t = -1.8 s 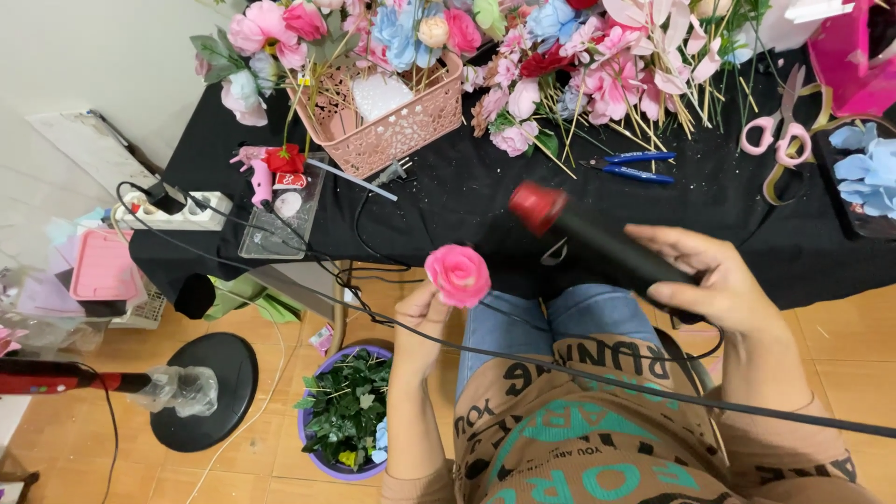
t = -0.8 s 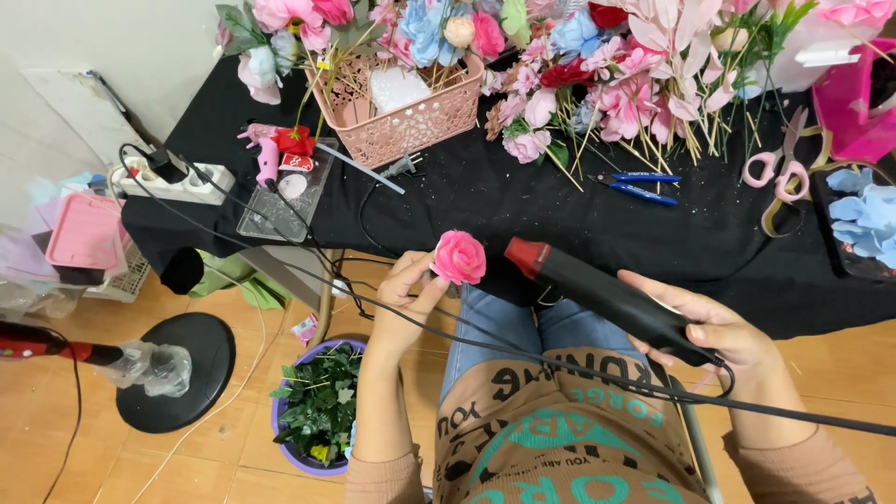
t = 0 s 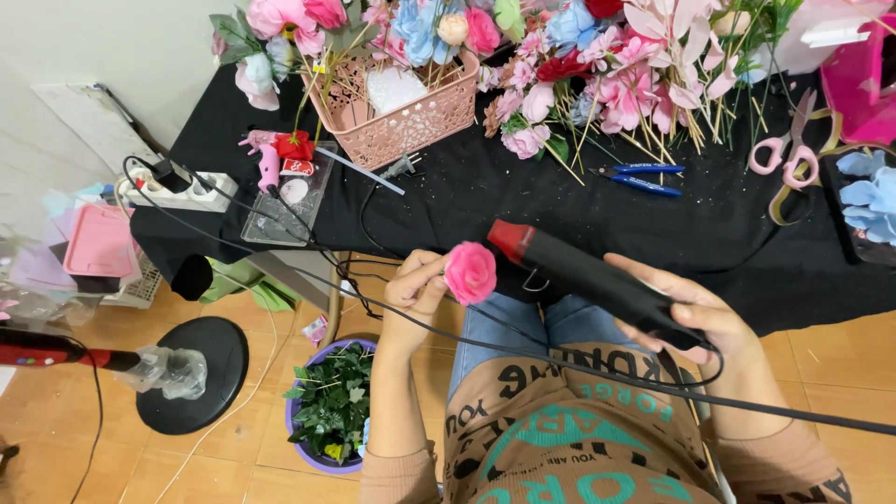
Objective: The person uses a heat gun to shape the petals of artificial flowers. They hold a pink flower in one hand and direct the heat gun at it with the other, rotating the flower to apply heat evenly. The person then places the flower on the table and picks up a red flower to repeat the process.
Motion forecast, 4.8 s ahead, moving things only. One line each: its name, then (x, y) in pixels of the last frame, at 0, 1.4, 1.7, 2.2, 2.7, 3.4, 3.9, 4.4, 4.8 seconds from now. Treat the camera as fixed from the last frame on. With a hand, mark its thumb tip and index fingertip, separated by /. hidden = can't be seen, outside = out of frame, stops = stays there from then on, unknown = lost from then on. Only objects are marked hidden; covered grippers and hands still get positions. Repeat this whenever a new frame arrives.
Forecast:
black heat gun with red nozzle: (591, 283) (591, 279) (593, 293) (597, 278) (611, 282) (604, 284) (582, 292) (589, 283) (593, 284)
pink artificial rose: (470, 272) (477, 273) (470, 264) (487, 272) (478, 261) (454, 228) (462, 226) (447, 226) (444, 229)
left hand: (445, 278)/(456, 255) (455, 278)/(471, 264) (448, 271)/(460, 258) (464, 279)/(475, 263) (457, 270)/(467, 255) (463, 260)/(457, 237) (467, 262)/(455, 245) (457, 259)/(439, 245) (460, 260)/(443, 246)
right hand: (679, 312)/(611, 257) (662, 298)/(603, 252) (665, 309)/(605, 269) (672, 301)/(612, 255) (693, 307)/(628, 262) (690, 315)/(627, 263) (653, 321)/(598, 267) (664, 317)/(610, 261) (667, 318)/(610, 262)

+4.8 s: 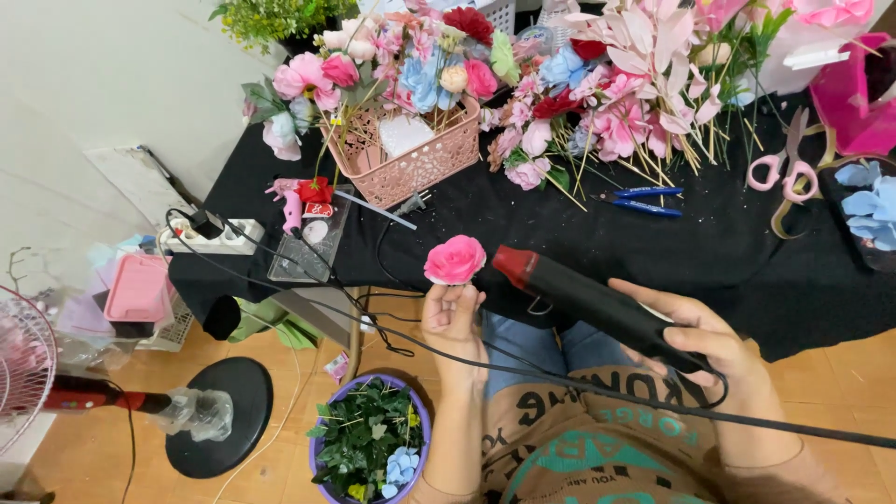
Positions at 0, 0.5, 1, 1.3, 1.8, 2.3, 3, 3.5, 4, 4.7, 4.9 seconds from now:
black heat gun with red nozzle: (594, 304) (612, 307) (594, 321) (591, 302) (599, 310) (571, 229) (509, 206) (520, 208) stops
pink artificial rose: (455, 260) (448, 262) (450, 262) (464, 268) (452, 260) (429, 270) (466, 257) (507, 264) (536, 264) (784, 99) (819, 8)
left hand: (471, 289)/(455, 276) (461, 290)/(447, 272) (464, 291)/(451, 272) (479, 289)/(469, 272) (467, 286)/(455, 267) (440, 290)/(428, 273) (468, 274)/(456, 254) (512, 277)/(502, 256) (560, 283)/(537, 253) (538, 213)/(538, 196) (509, 185)/(511, 170)
right hand: (669, 334)/(611, 283) (690, 341)/(630, 287) (668, 348)/(612, 301) (667, 335)/(613, 283) (676, 339)/(617, 287) (605, 276)/(593, 219) (540, 243)/(534, 200) (521, 322)/(507, 223) (564, 299)/(555, 261) (739, 171)/(738, 163) (773, 108)/(779, 92)

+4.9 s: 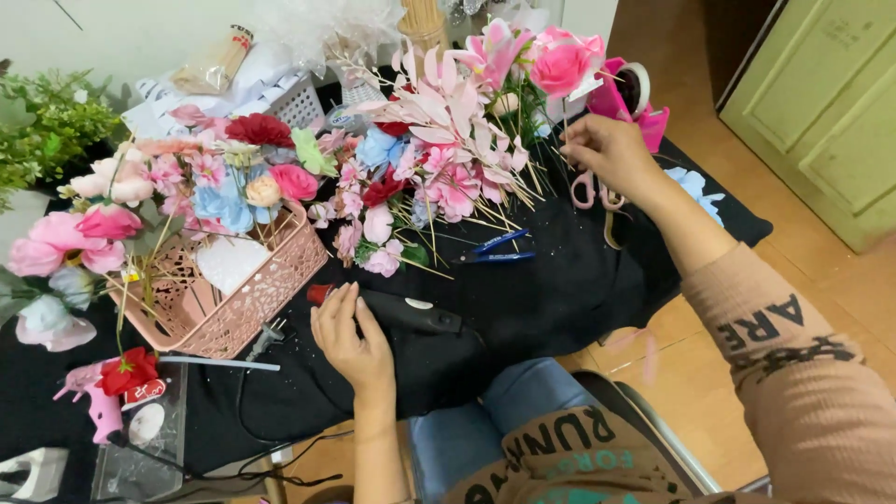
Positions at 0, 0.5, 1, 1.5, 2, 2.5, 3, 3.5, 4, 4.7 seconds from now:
black heat gun with red nozzle: (389, 308) (389, 308) (389, 308) (375, 305) (404, 273) (403, 275) (445, 274) (469, 384) (465, 365) (474, 352)
pink artificial rose: (564, 64) (505, 115) (498, 122) stops
red artificial rose: (129, 372) (129, 372) (129, 372) (129, 372) (111, 377) (169, 314) (241, 236) (350, 363) (365, 378) (345, 373)
left hand: (360, 298)/(356, 284) (354, 291)/(354, 276) (343, 298)/(340, 281) (271, 309)/(267, 295) (114, 310)/(101, 289) (95, 302)/(107, 309) (230, 390)/(239, 344) (420, 406)/(421, 399) (436, 404)/(436, 414) (376, 389)/(369, 377)
right hand: (565, 151)/(564, 137) (528, 181)/(526, 170) (494, 239)/(488, 231) (404, 333)/(388, 291) (429, 296)/(413, 259) (430, 298)/(412, 261) (480, 316)/(448, 289) (530, 438)/(479, 392) (507, 425)/(472, 362) (498, 412)/(484, 347)

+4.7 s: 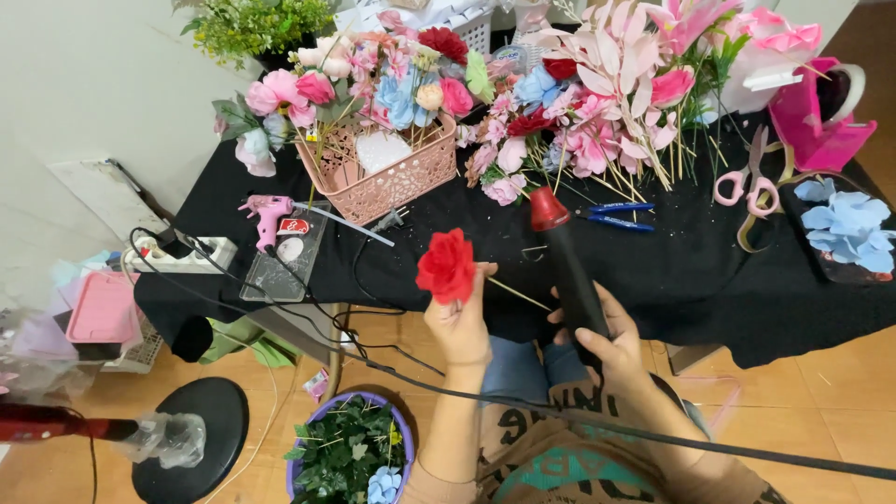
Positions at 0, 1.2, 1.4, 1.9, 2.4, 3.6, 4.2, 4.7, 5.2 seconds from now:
black heat gun with red nozzle: (571, 280) (585, 310) (577, 313) (559, 305) (563, 316) (589, 327) (585, 336) (590, 319) (584, 312)
red artificial rose: (447, 266) (470, 294) (488, 300) (459, 268) (459, 278) (463, 302) (460, 299) (472, 303) (475, 312)
left hand: (480, 271)/(478, 260) (461, 300)/(472, 297) (470, 301)/(484, 300) (466, 290)/(469, 285) (463, 294)/(475, 294) (458, 304)/(469, 304) (455, 313)/(465, 307) (466, 311)/(465, 295) (470, 312)/(476, 303)
right hand: (577, 333)/(583, 278) (632, 363)/(622, 304) (621, 366)/(609, 306) (606, 360)/(595, 302) (608, 367)/(591, 307) (632, 375)/(615, 315) (635, 381)/(614, 323) (636, 367)/(620, 310) (628, 365)/(614, 306)

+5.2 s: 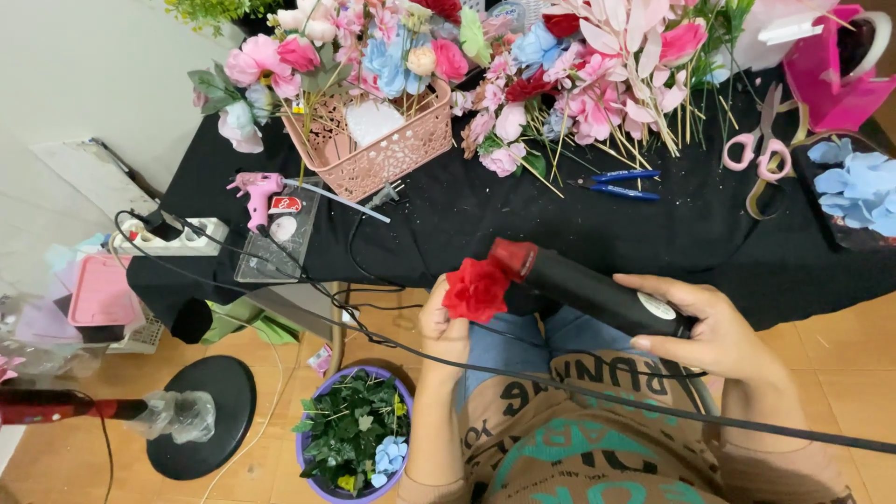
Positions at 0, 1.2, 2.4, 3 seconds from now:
black heat gun with red nozzle: (591, 290) (589, 312) (578, 299) (593, 311)
red artificial rose: (476, 290) (462, 282) (457, 270) (448, 272)
left hand: (471, 291)/(477, 281) (455, 289)/(460, 286) (472, 283)/(455, 275) (455, 288)/(445, 286)
right hand: (635, 342)/(621, 281) (635, 360)/(614, 300) (624, 351)/(609, 287) (640, 355)/(621, 297)

